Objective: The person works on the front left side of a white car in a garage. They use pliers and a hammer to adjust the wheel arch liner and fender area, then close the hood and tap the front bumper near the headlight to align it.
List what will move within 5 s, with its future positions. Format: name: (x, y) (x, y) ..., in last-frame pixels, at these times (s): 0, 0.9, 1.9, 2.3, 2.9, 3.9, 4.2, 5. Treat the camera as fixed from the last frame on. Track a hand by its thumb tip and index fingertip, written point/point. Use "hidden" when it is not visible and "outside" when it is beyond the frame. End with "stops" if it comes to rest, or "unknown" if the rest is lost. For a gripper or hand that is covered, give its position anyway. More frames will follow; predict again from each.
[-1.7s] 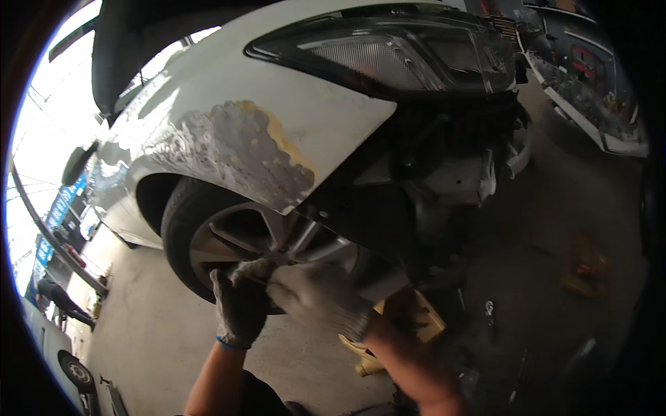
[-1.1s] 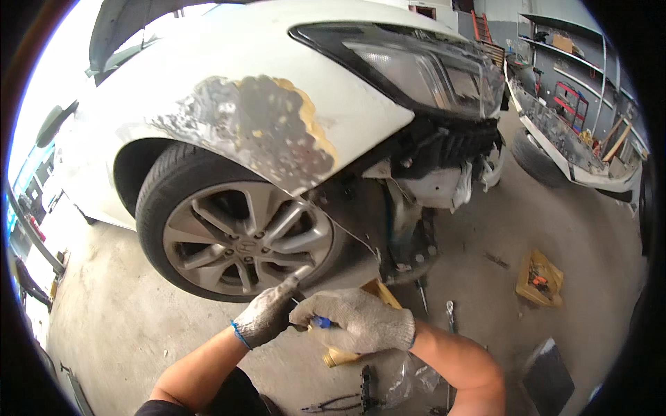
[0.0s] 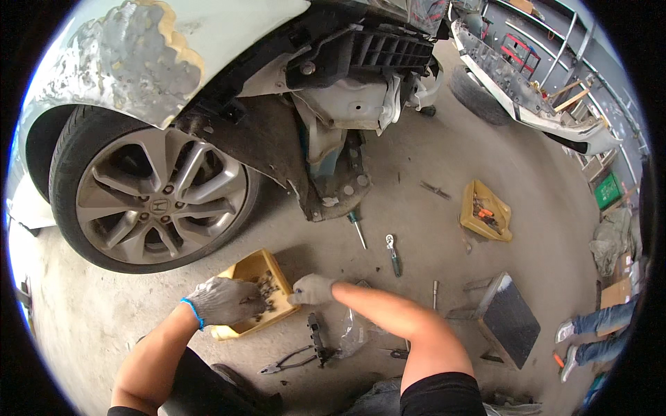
blue-handled pry tool: (396, 354) (396, 354) (396, 354) (396, 354) (386, 342) hidden hidden hidden
green-handled screwdriver: (357, 227) (328, 270) (304, 350) (304, 350) (304, 350) hidden hidden hidden
ratchet wrench: (393, 254) (393, 254) (365, 287) (330, 354) (330, 354) hidden hidden hidden
left hand: (260, 310)/(251, 303) (259, 339)/(248, 327) (273, 344)/(263, 329) (273, 344)/(263, 328) (247, 306)/(237, 296) (264, 309)/(260, 294) (265, 310)/(261, 299) (240, 401)/(243, 392)
right hand: (293, 294)/(302, 292) (327, 278)/(332, 278) (361, 294)/(361, 292) (347, 308)/(344, 304) (379, 334)/(379, 331) (287, 345)/(286, 335) (288, 343)/(288, 335) (401, 394)/(399, 392)

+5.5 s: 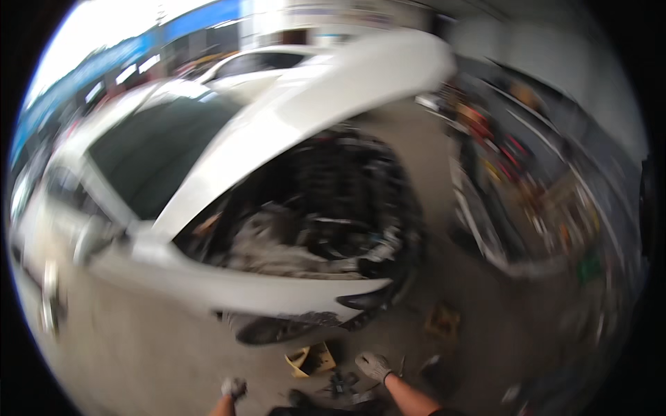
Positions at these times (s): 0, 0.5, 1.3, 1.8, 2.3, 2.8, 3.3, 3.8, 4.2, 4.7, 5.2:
white car hood: (312, 104) (312, 104) (373, 86) (353, 66) (371, 75) (368, 164) (334, 192) (332, 200) (324, 208) (320, 209) (316, 206)
left hand: (245, 380)/(246, 388) (234, 183)/(219, 167) (464, 71)/(456, 63) (449, 54)/(434, 45) (451, 60)/(444, 51) (442, 187)/(435, 167) (420, 226)/(415, 214) (400, 235)/(384, 243) (385, 241)/(377, 259) (385, 241)/(378, 258) (397, 272)/(386, 287)
right hand: (360, 359)/(363, 362) outside (491, 254)/(489, 260) (433, 38)/(431, 31) (415, 36)/(415, 30) (439, 145)/(433, 137) (420, 197)/(405, 191) (419, 213)/(406, 206) (410, 225)/(397, 216) (409, 224)/(395, 215) (402, 226)/(391, 212)

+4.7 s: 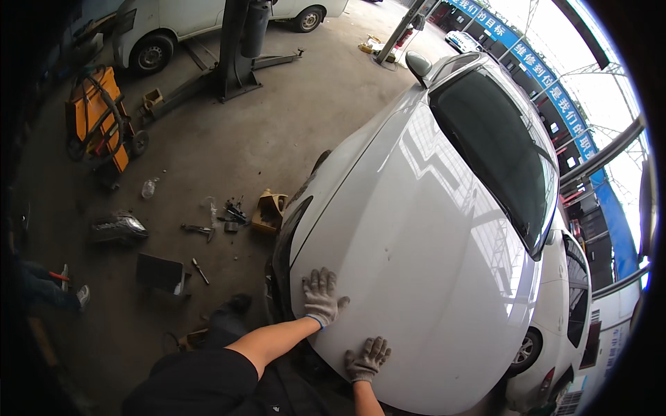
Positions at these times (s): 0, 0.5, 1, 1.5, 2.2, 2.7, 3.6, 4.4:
white car hood: (416, 255) (417, 257) (413, 254) (410, 255) (425, 273) (415, 262) (415, 262) (502, 340)
left hand: (345, 298)/(330, 272) (301, 289)/(293, 262) (312, 282)/(298, 255) (341, 318)/(352, 293) (355, 330)/(373, 306) (349, 312)/(374, 274) (466, 396)/(478, 382) (458, 397)/(469, 383)
right hand: (349, 354)/(371, 339) (352, 344)/(378, 338) (350, 344)/(378, 341) (348, 345)/(375, 341) (345, 336)/(366, 334) outside outside (473, 388)/(483, 382)

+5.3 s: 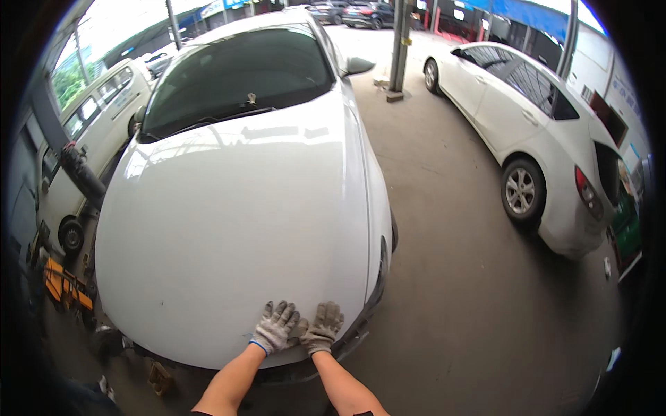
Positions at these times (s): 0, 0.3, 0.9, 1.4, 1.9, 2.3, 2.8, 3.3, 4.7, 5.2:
white car hood: (234, 234) (221, 225) stops
left hand: (297, 340)/(297, 313) (286, 398)/(274, 375) outside outside (114, 374)/(117, 376) (107, 305)/(112, 306) (112, 272)/(114, 270) (111, 279)/(114, 282) (113, 285)/(117, 289) (116, 271)/(121, 267)
right hand: (302, 322)/(321, 303) (319, 311)/(340, 296) (279, 320)/(285, 311) (151, 324)/(147, 310) (115, 302)/(114, 289) (120, 306)/(117, 294) (118, 310)/(116, 297) (109, 292)/(112, 294) stops

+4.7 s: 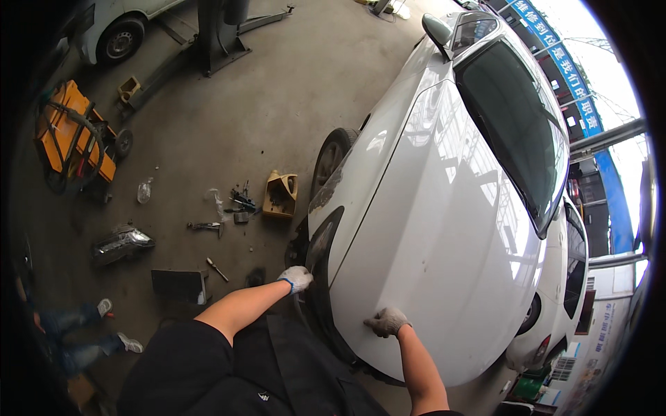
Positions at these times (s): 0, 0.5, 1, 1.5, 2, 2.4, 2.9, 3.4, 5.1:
left hand: (311, 276)/(308, 280) (310, 242)/(307, 229) (313, 218)/(311, 211) (308, 240)/(305, 238) (251, 276)/(244, 277) (265, 285)/(261, 284) (247, 283)/(244, 283) (307, 253)/(300, 239) (341, 216)/(324, 204)

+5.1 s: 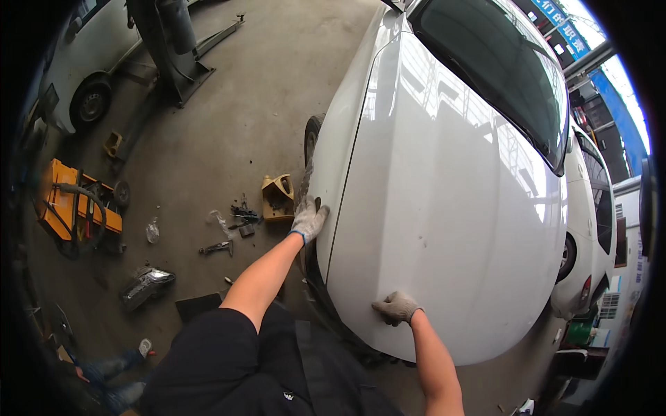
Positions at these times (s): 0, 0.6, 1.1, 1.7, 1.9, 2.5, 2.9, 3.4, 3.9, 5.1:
left hand: (325, 207)/(308, 199) (302, 237)/(297, 241) (291, 229)/(288, 223) (304, 229)/(305, 225) (294, 251)/(295, 249) (225, 292)/(225, 287) (218, 261)/(219, 256) (297, 205)/(299, 200) (230, 161)/(235, 160) (309, 208)/(311, 201)
right hand: (375, 304)/(386, 317) (376, 304)/(387, 317) (376, 303)/(387, 316) (379, 302)/(390, 314) (381, 303)/(391, 313) (382, 302)/(392, 314) (377, 303)/(387, 318) (376, 305)/(381, 318) (244, 284)/(244, 290) (258, 254)/(254, 259)

